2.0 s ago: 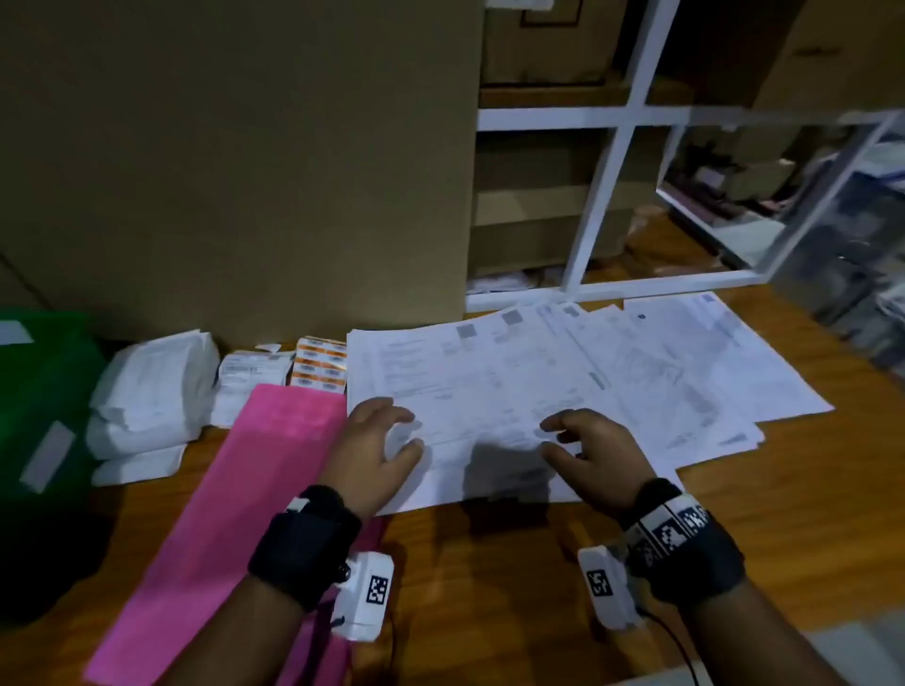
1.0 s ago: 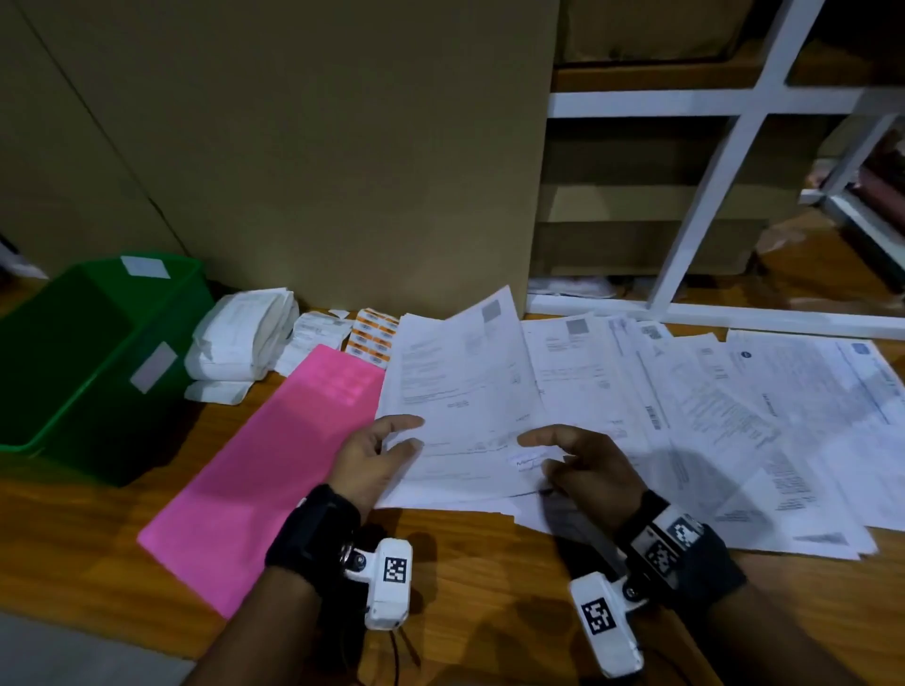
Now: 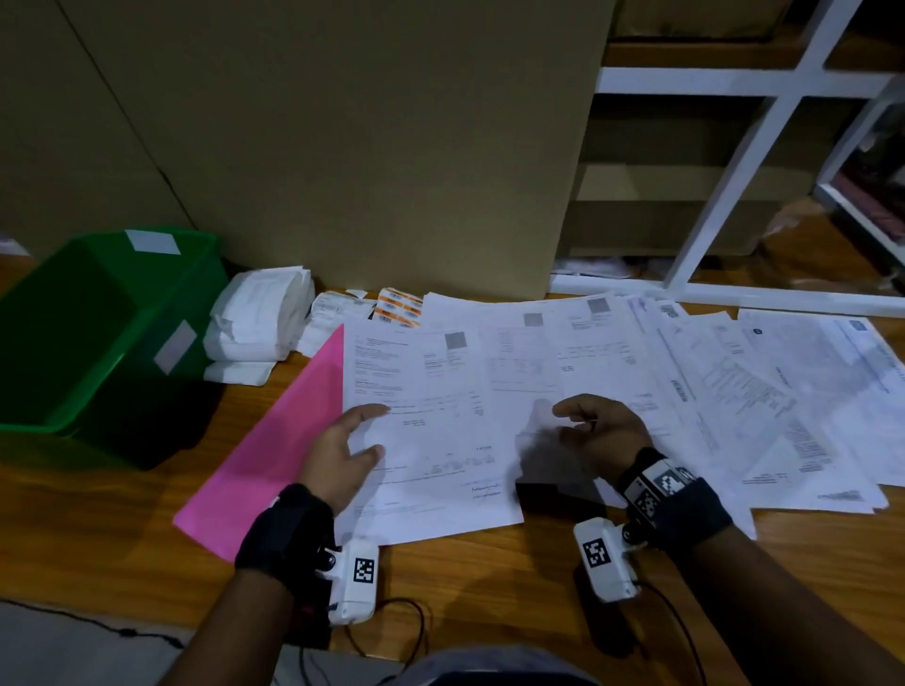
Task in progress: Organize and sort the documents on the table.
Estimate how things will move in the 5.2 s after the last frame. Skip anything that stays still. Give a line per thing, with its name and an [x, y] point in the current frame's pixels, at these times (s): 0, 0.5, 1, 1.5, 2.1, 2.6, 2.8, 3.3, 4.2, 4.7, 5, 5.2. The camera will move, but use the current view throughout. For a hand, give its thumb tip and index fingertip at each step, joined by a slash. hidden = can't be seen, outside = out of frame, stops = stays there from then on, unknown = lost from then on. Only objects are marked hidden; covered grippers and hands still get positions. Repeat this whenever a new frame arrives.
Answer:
white signed invoice sheet: [421, 431] [421, 432] [420, 436] [397, 439] hidden hidden hidden hidden hidden hidden hidden hidden
white invoice sheet with barcode: [512, 389] [516, 385] [577, 339] [496, 400] [455, 440] [436, 443] [442, 446] [429, 444] [354, 400] [349, 397] stops
bunch of white invoices with QR codes: hidden hidden [474, 310] [474, 310] [474, 310] [527, 354] [526, 341] [586, 322] [474, 436] [487, 432] [506, 436] [519, 431]
left hand: [380, 449]/[390, 412] [378, 448]/[387, 408] [371, 452]/[386, 418] [404, 441]/[402, 412] [397, 466]/[410, 410] [379, 470]/[403, 434] [379, 472]/[405, 438] [370, 466]/[394, 432] [404, 454]/[409, 460] [398, 434]/[386, 473] [387, 450]/[387, 454] [379, 444]/[383, 454]
right hand: [558, 432]/[553, 413] [566, 425]/[550, 410] [656, 398]/[642, 376] [576, 446]/[561, 430] [537, 462]/[520, 451] [539, 421]/[540, 406] [536, 418]/[528, 404] [645, 386]/[635, 365] [527, 462]/[519, 414] [577, 443]/[565, 432] [617, 437]/[610, 394] [631, 440]/[625, 391]

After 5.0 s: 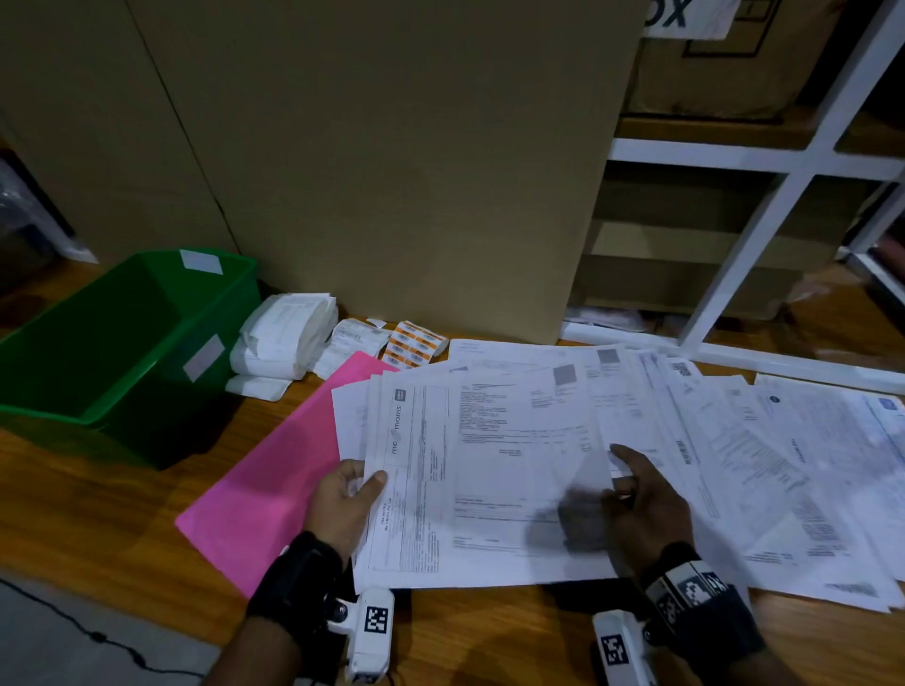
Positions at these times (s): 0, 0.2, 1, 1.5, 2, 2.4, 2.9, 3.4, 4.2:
bunch of white invoices with QR codes: [488, 478] [502, 474] [490, 486] [460, 510] [445, 457] [475, 440] [499, 398] [498, 384] [370, 461]
left hand: [382, 478]/[382, 482] [375, 471]/[378, 481] [389, 471]/[373, 483] [402, 472]/[371, 457] [387, 466]/[388, 428] [418, 434]/[420, 409] [431, 424]/[383, 361] [428, 421]/[420, 356] [309, 456]/[323, 443]
right hand: [611, 493]/[607, 448] [625, 498]/[623, 447] [578, 506]/[580, 488] [530, 498]/[526, 464] [512, 463]/[546, 415] [521, 435]/[526, 415] [548, 415]/[609, 343] [557, 424]/[549, 374] [421, 492]/[414, 482]

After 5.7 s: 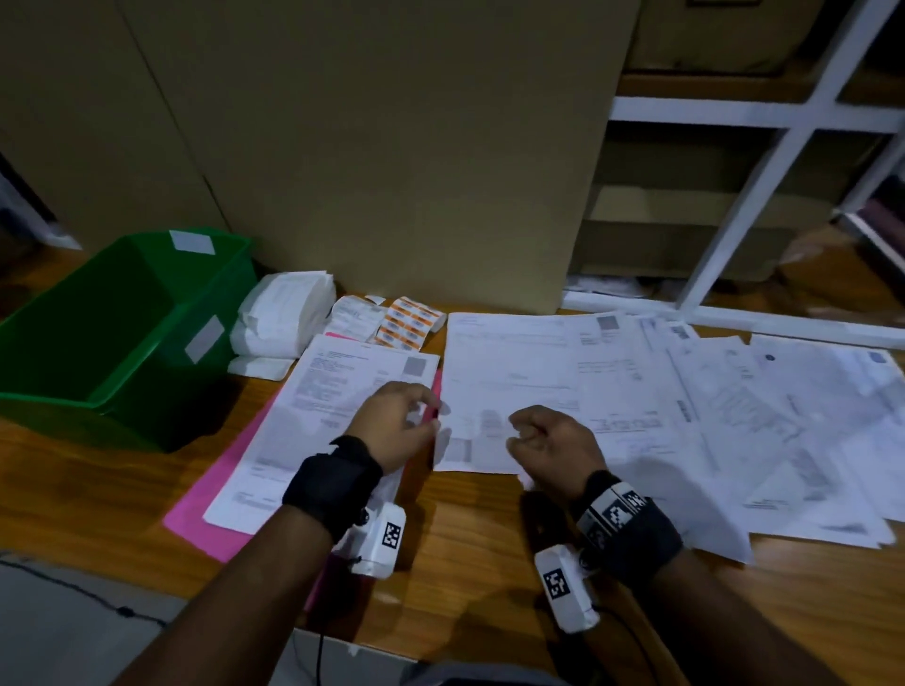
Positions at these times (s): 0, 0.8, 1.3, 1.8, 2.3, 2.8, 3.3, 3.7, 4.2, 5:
white faintly printed invoice sheet: [534, 393] [558, 395] [565, 402] [535, 446] [529, 430] [510, 446] [510, 454] [487, 426] [503, 454] [364, 445]
white invoice sheet with corner QR code: [615, 389] [615, 389] [615, 389] [615, 389] [615, 389] [615, 389] [611, 383] [603, 383] [573, 344] hidden
left hand: [435, 421]/[440, 407] [463, 443]/[469, 421] [455, 435]/[478, 416] [451, 365]/[482, 388] [471, 418]/[478, 406] [442, 431]/[467, 417] [444, 436]/[467, 425] [423, 424]/[435, 406] [448, 431]/[458, 412] [295, 432]/[295, 405]
right hand: [510, 442]/[508, 422] [561, 455]/[562, 442] [570, 444]/[569, 426] [552, 411]/[533, 415] [584, 427]/[571, 417] [617, 442]/[634, 426] [622, 443]/[622, 431] [584, 469]/[567, 429] [571, 474]/[567, 450] [436, 447]/[422, 424]

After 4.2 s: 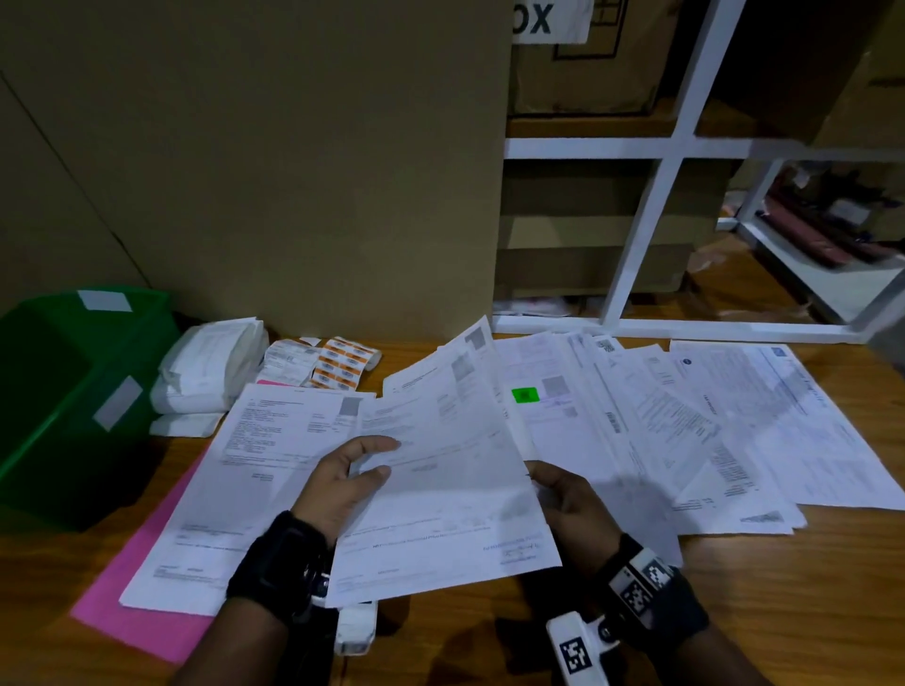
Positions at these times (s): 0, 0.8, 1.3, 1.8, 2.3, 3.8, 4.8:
white faintly printed invoice sheet: [438, 488] [295, 496] [254, 507] [260, 485] stops
bunch of documents with green sticker: [552, 417] [552, 417] [552, 417] [552, 417] [552, 417] [509, 470] [498, 492]
left hand: [386, 470]/[395, 449] [221, 490]/[220, 462] [180, 523]/[189, 495] [422, 477]/[426, 459] [479, 454]/[481, 444] [427, 452]/[413, 422] [429, 464]/[432, 470]
right hand: [503, 501]/[499, 477] [374, 488]/[357, 466] [311, 502]/[320, 474] [496, 474]/[493, 461] [574, 476]/[581, 464] [569, 476]/[575, 444] [564, 501]/[564, 464]

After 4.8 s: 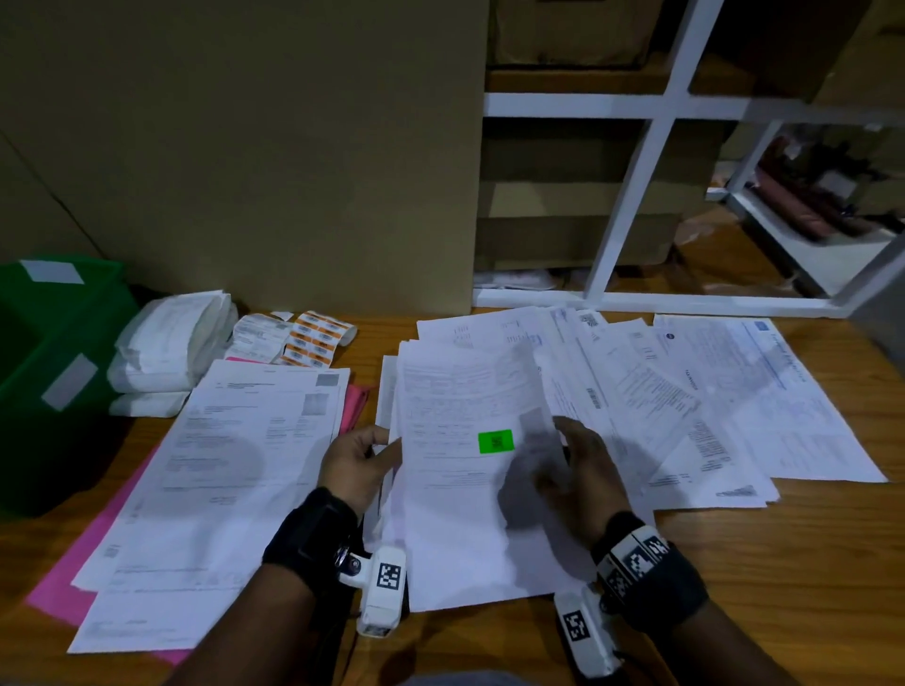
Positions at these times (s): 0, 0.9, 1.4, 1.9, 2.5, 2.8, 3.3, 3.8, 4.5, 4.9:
bunch of documents with green sticker: [474, 470] [525, 463] [521, 471] [495, 473] [452, 391] [455, 362] [428, 351] [260, 475] [225, 486] [225, 486]
left hand: [403, 442]/[406, 449] [399, 443]/[398, 416] [431, 454]/[439, 403] [442, 453]/[423, 388] [400, 421]/[416, 410] [402, 392]/[417, 375] [369, 405]/[395, 389] [162, 479]/[196, 456] [373, 448]/[374, 432] [457, 444]/[463, 437]
right hand: [540, 478]/[540, 441] [617, 473]/[591, 462] [600, 492]/[577, 483] [574, 494]/[541, 465] [529, 427]/[533, 404] [521, 393]/[511, 397] [479, 403]/[463, 404] [310, 484]/[294, 473] [443, 445]/[433, 429] [571, 447]/[574, 435]

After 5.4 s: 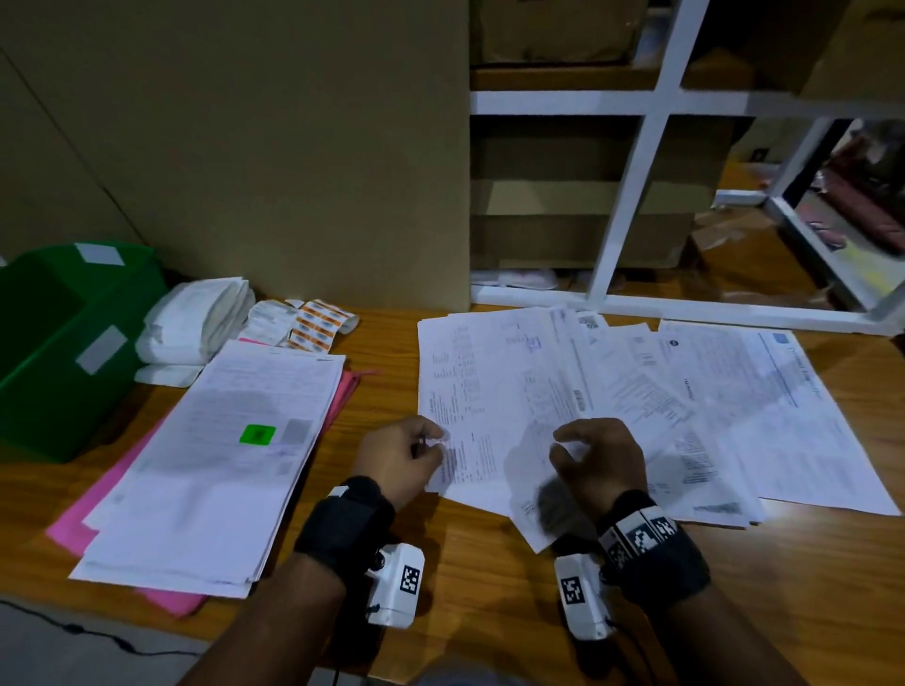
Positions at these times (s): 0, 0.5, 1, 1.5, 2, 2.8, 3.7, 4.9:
white sheet with table and blue stamp: [495, 403] [468, 395] [404, 443] [414, 468] [364, 417] [213, 460] [206, 445] [206, 445]
white invoice sheet with side logo: hidden hidden [435, 375] [435, 375] [435, 375] [435, 375] [435, 375] [446, 441]
left hand: [441, 443]/[445, 437] [418, 436]/[422, 412] [351, 406]/[384, 420] [324, 420]/[368, 416] [293, 427]/[311, 413] [176, 539]/[166, 515] [398, 422]/[401, 416] [389, 433]/[396, 413]
right hand: [557, 451]/[555, 445] [502, 452]/[499, 429] [441, 423]/[423, 417] [487, 425]/[461, 432] [446, 367]/[423, 373] [331, 456]/[315, 438] [501, 441]/[507, 434] [550, 451]/[514, 439]

